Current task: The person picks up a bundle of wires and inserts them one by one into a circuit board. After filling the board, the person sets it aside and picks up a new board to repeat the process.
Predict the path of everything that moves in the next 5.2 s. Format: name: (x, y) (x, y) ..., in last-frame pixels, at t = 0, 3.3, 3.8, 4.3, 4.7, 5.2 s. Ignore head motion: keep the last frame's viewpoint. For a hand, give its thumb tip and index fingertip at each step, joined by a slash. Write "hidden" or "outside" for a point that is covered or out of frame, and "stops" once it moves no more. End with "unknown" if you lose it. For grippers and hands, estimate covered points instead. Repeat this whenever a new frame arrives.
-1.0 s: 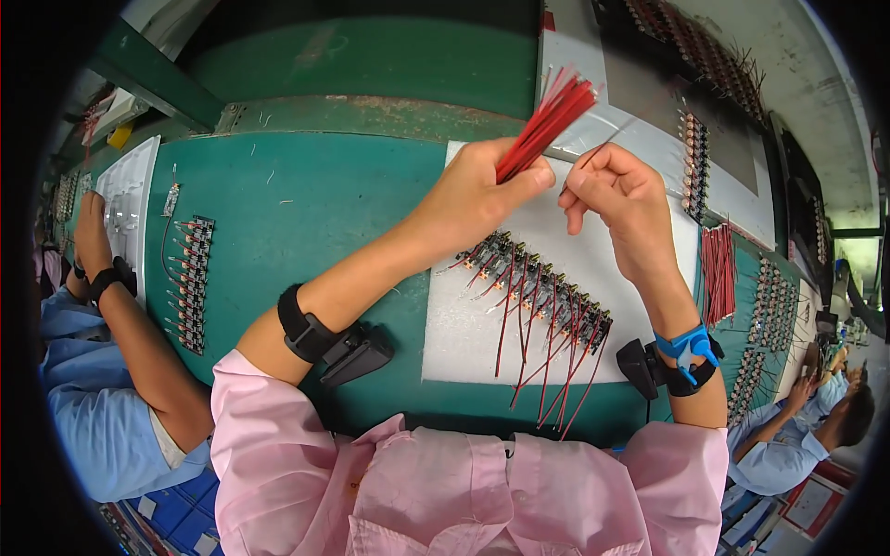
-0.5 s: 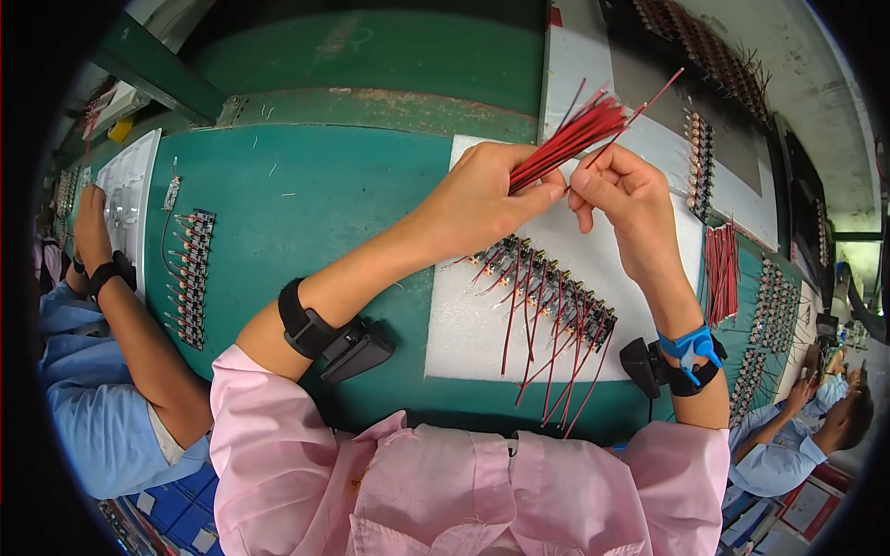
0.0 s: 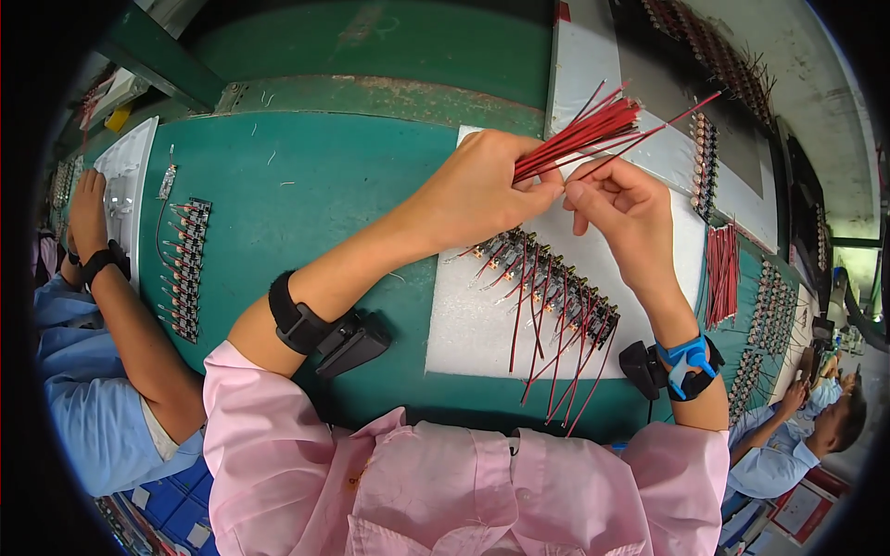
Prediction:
bundle of red wires: (567, 143) (490, 88) stops
single red wire: (644, 136) hidden (568, 148) stops
left hand: (551, 187)/(539, 193) (518, 114)/(479, 141) (521, 109)/(469, 139) (521, 109)/(473, 138) (519, 115)/(489, 141) (520, 114)/(494, 140)

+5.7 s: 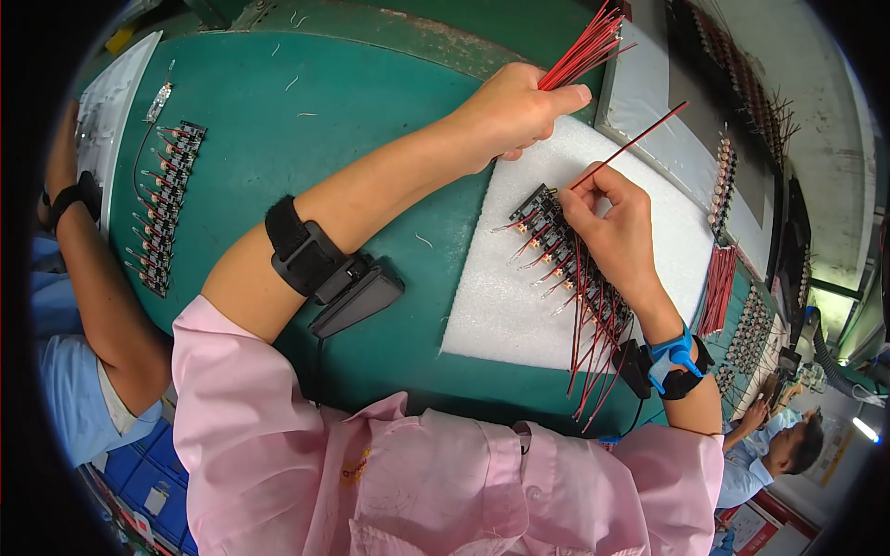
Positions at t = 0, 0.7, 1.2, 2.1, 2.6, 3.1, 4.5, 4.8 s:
bundle of red wires: (572, 63) (574, 61) (562, 49) (493, 138) (497, 145) (553, 147) (484, 66) (480, 62)
single red wire: (627, 146) (532, 236) (499, 235) (455, 239) (466, 272) (516, 283) hidden hidden
long black circuit board strip: (574, 263) (574, 263) (574, 263) (560, 260) (563, 274) (588, 286) (668, 432) (670, 431)
left hand: (590, 98)/(559, 117) (597, 91)/(543, 105) (595, 75)/(530, 95) (501, 187)/(480, 193) (511, 207)/(494, 210) (562, 217)/(542, 220) (507, 109)/(482, 123) (503, 107)/(479, 120)
right hand: (565, 197)/(574, 202) (573, 209)/(568, 197) (671, 285)/(669, 276) (617, 346)/(604, 333) (620, 341)/(617, 342) (646, 356)/(634, 357) (698, 431)/(698, 427) (700, 428)/(699, 424)

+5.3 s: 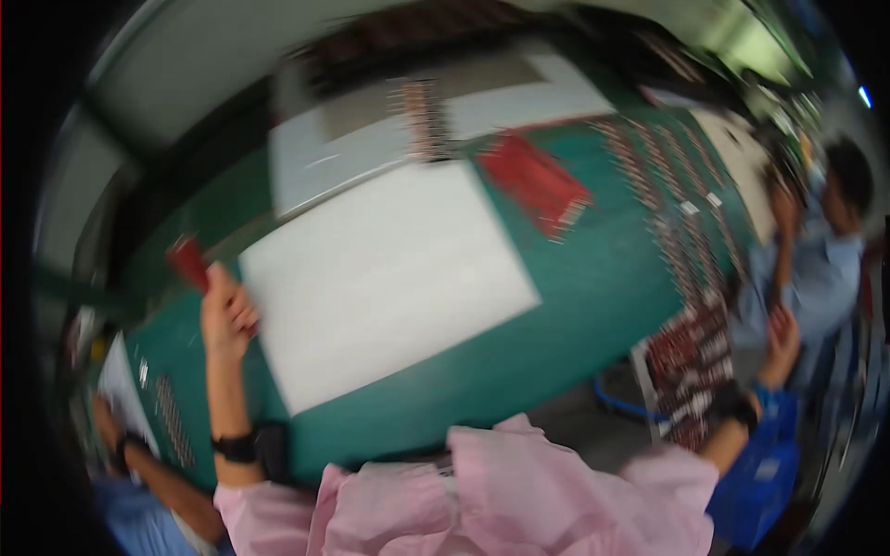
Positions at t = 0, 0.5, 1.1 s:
bundle of red wires: (195, 268) (201, 350) (158, 428)
left hand: (209, 273)/(219, 309) (203, 359)/(203, 371) (169, 439)/(169, 449)
right hand: (778, 316)/(778, 301) (455, 338)/(486, 362) (229, 368)/(244, 374)

